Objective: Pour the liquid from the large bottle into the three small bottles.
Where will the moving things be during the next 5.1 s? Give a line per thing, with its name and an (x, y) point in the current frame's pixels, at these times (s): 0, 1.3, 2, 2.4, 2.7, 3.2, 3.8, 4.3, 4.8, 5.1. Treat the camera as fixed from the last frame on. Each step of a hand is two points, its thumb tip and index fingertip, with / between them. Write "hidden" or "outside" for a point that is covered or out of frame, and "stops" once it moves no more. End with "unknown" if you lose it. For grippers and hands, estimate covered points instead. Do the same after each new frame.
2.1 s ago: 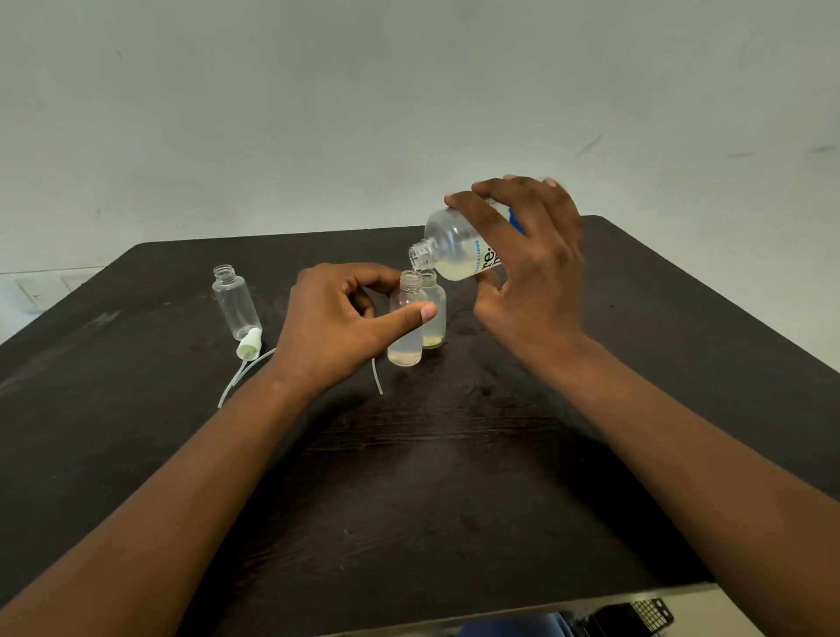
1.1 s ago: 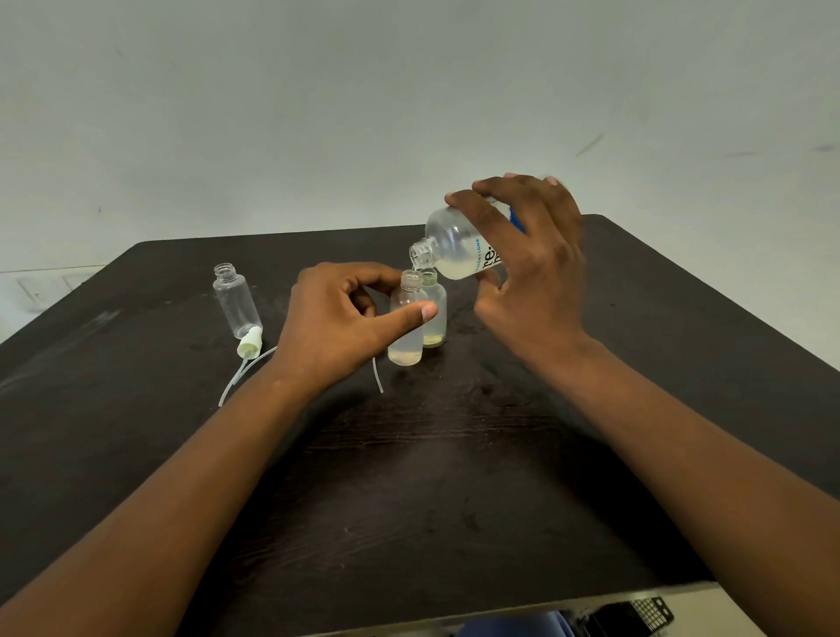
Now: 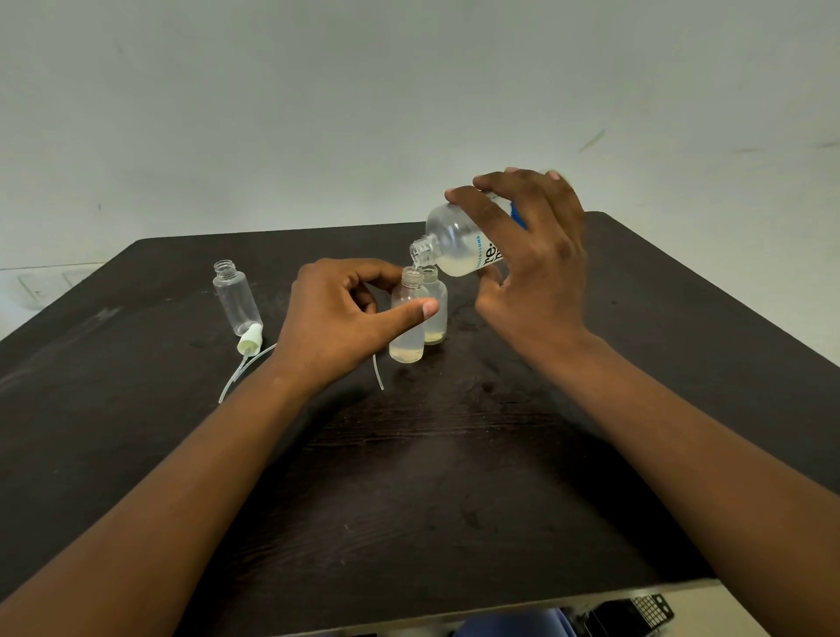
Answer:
small clear bottle: (408, 315) (409, 316) (408, 318) (409, 317) (409, 318) (409, 318) (408, 319) (408, 318) (395, 302) (359, 273)
left hand: (429, 299)/(417, 287) (431, 301)/(422, 286) (433, 300)/(421, 282) (429, 299)/(419, 284) (429, 302)/(419, 284) (430, 301)/(418, 284) (428, 302)/(418, 286) (428, 301)/(418, 285) (414, 280)/(400, 263) (369, 248)/(355, 240)
right hand: (507, 259)/(467, 189) (509, 261)/(466, 190) (508, 260)/(467, 188) (507, 259)/(467, 188) (506, 260)/(466, 188) (504, 259)/(466, 191) (507, 260)/(466, 191) (504, 260)/(466, 191) (466, 267)/(474, 187) (443, 249)/(497, 188)

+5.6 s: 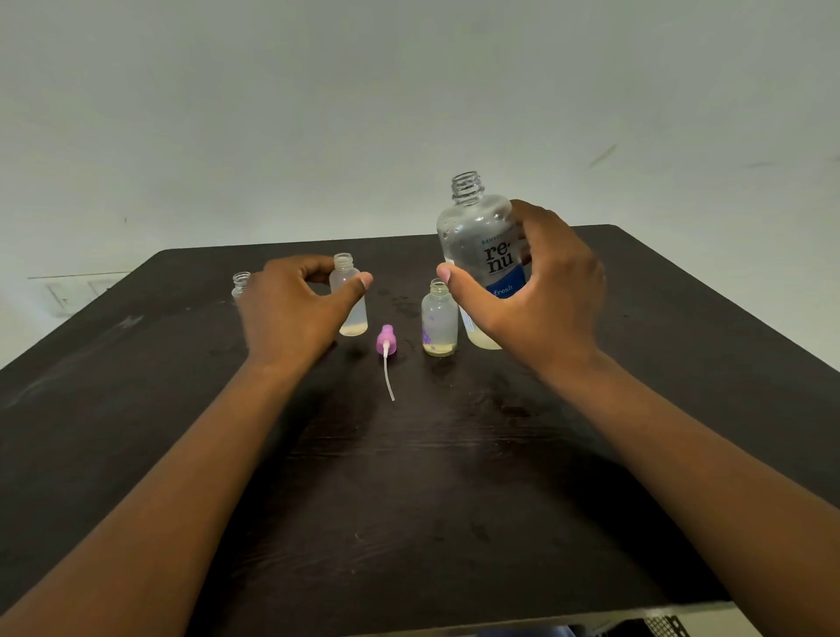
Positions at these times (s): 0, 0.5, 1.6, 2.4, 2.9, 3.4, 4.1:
large clear Renu bottle: (486, 260) (480, 264) (473, 272) (475, 269) (485, 254) (498, 246) (500, 244)
small clear bottle: (247, 303) (247, 303) (247, 303) (303, 245) (402, 300) (409, 313) (422, 324)
left hand: (360, 263)/(343, 264) (364, 274)/(346, 274) (259, 279)/(202, 260) (322, 222)/(297, 219) (430, 281)/(415, 264) (434, 296)/(417, 282) (442, 310)/(432, 298)
right hand: (445, 256)/(495, 216) (439, 262)/(486, 219) (432, 273)/(476, 232) (435, 266)/(481, 226) (445, 270)/(497, 203) (477, 275)/(489, 202) (501, 280)/(485, 207)

